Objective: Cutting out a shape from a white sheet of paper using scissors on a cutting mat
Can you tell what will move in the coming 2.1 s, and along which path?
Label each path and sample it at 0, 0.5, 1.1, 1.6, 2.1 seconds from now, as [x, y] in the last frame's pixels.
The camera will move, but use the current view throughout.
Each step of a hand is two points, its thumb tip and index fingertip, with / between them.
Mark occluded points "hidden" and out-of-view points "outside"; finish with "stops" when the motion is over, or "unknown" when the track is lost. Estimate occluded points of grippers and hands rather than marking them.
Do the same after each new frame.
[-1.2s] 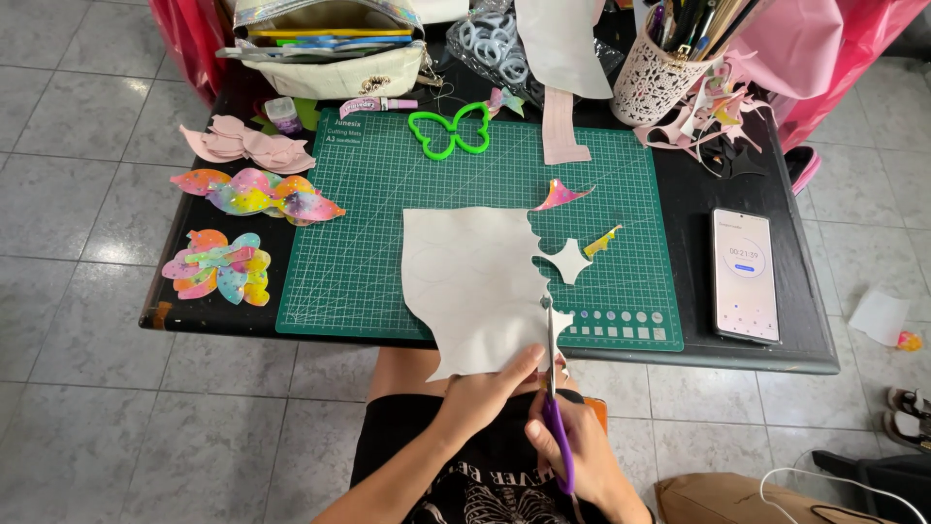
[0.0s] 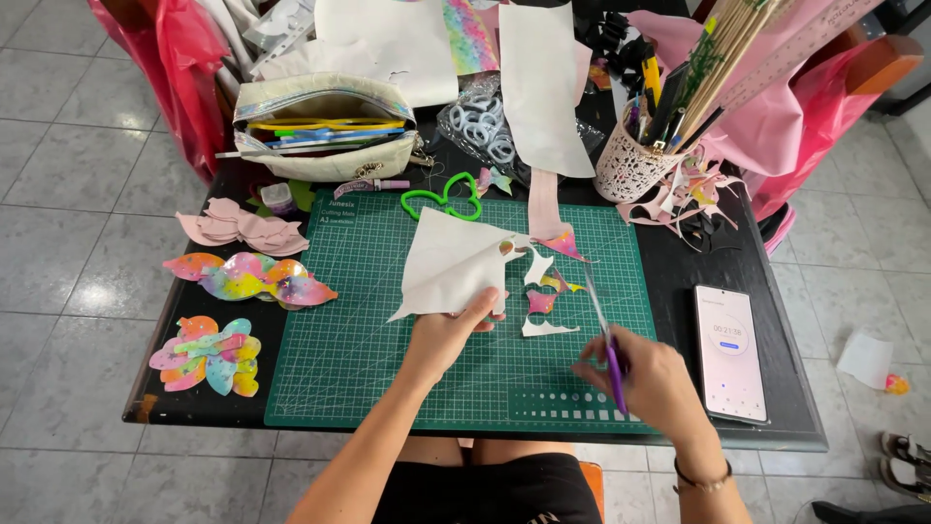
white sheet with rainbow backing: [451, 265] [454, 258] [514, 299] [510, 309] [505, 331]
purple-handled scissors: [607, 338] [583, 310] [776, 156] [537, 452] [492, 452]
bunch of white and rainbow offcuts: [541, 295] [543, 274] [708, 180] hidden hidden
left hand: [494, 294]/[492, 282] [481, 300]/[475, 289] [493, 342]/[505, 314] [465, 366]/[476, 372] [470, 402]/[473, 413]
right hand: [575, 374]/[593, 360] [574, 321]/[592, 320] [718, 164]/[727, 175] outside/[550, 516] [481, 493]/[494, 500]

